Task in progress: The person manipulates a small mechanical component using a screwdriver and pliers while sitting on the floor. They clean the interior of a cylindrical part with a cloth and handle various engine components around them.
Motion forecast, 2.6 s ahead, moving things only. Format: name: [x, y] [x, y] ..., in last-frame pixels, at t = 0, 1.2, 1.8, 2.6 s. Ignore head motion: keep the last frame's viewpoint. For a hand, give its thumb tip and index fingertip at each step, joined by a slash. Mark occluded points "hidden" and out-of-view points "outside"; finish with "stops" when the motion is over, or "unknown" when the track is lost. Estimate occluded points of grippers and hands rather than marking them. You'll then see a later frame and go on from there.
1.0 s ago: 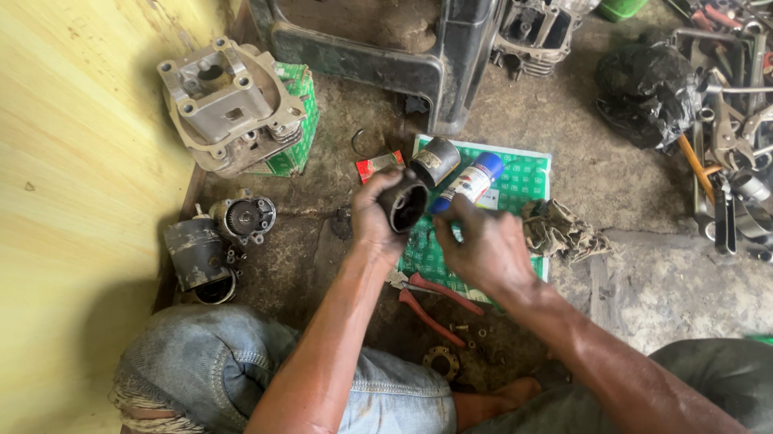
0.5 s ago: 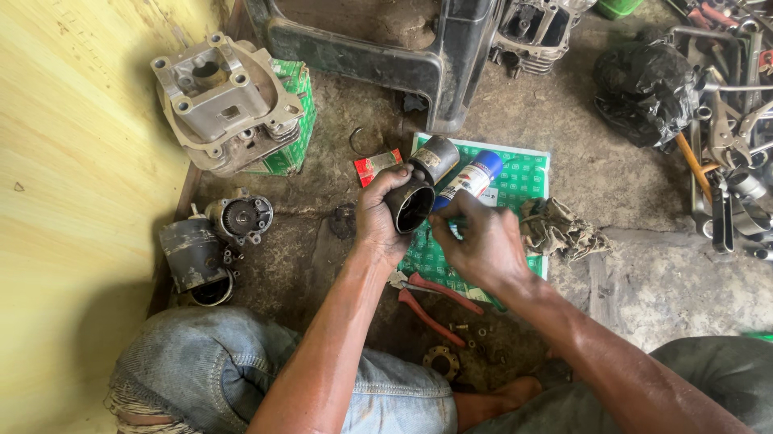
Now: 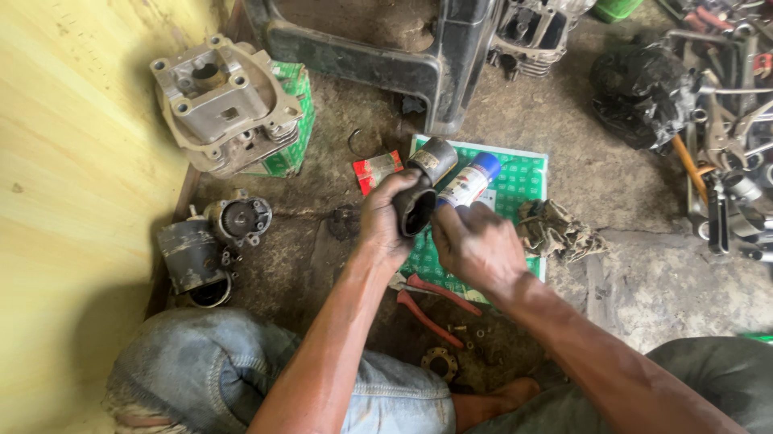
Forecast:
small green-handled screwdriver: hidden [445, 224] [459, 258] hidden
left hand: [409, 175]/[415, 172] [405, 185]/[412, 178] [399, 185]/[408, 178] [377, 178]/[401, 167]
right hand: [448, 216]/[444, 225] [427, 218]/[425, 217] [426, 228]/[434, 226] [431, 235]/[437, 224]

